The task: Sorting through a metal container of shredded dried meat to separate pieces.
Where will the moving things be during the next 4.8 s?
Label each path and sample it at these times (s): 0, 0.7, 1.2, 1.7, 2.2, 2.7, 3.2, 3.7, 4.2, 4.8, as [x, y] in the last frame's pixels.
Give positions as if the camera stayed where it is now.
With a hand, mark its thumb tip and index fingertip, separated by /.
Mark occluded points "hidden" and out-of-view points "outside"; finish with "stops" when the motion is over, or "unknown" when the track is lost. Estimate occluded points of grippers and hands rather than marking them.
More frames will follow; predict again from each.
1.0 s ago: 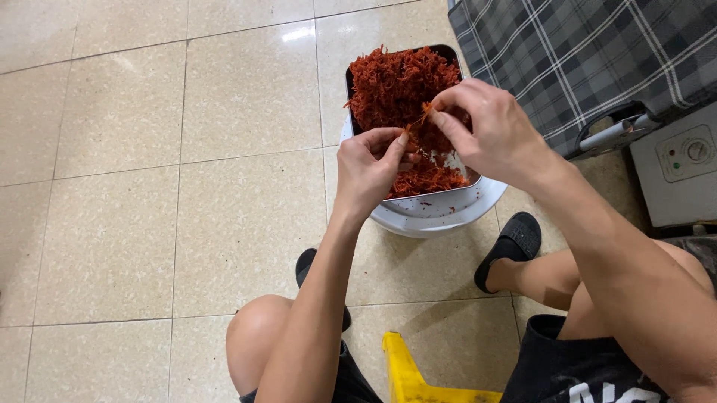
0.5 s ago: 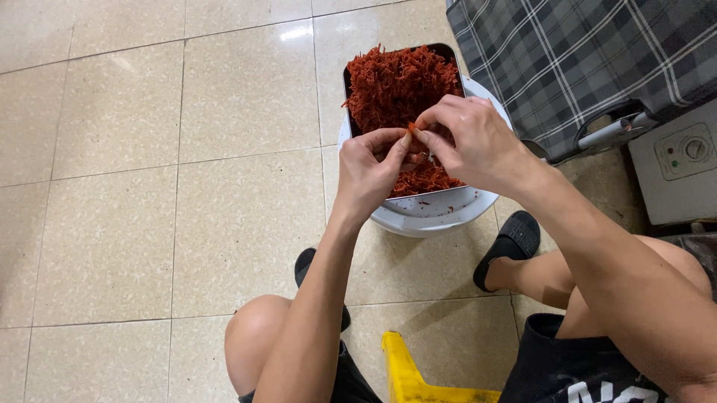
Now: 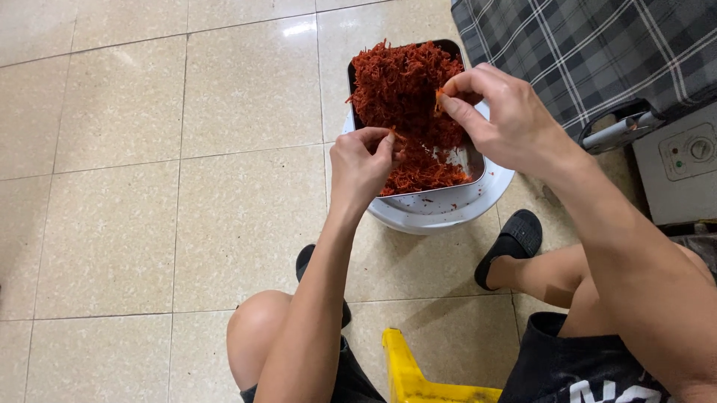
small piece of red shredded dried meat: hidden hidden [410, 131] [408, 127] [413, 118] [410, 117] [407, 114] [420, 130] [427, 122] [413, 130]
left hand: [391, 135]/[393, 131] [404, 136]/[403, 145] [393, 131]/[391, 100] [402, 136]/[394, 98] [404, 133]/[405, 115] [402, 129]/[406, 111] [395, 122]/[398, 103] [412, 140]/[414, 122] [409, 133]/[411, 115] [405, 136]/[404, 115]
right hand: [448, 102]/[448, 98] [441, 142]/[433, 129] [427, 144]/[424, 137] [424, 129]/[423, 124] [431, 119]/[429, 113] [425, 123]/[427, 117] [425, 124]/[430, 120] [425, 135]/[428, 134] [444, 115]/[446, 114] [425, 129]/[427, 118]

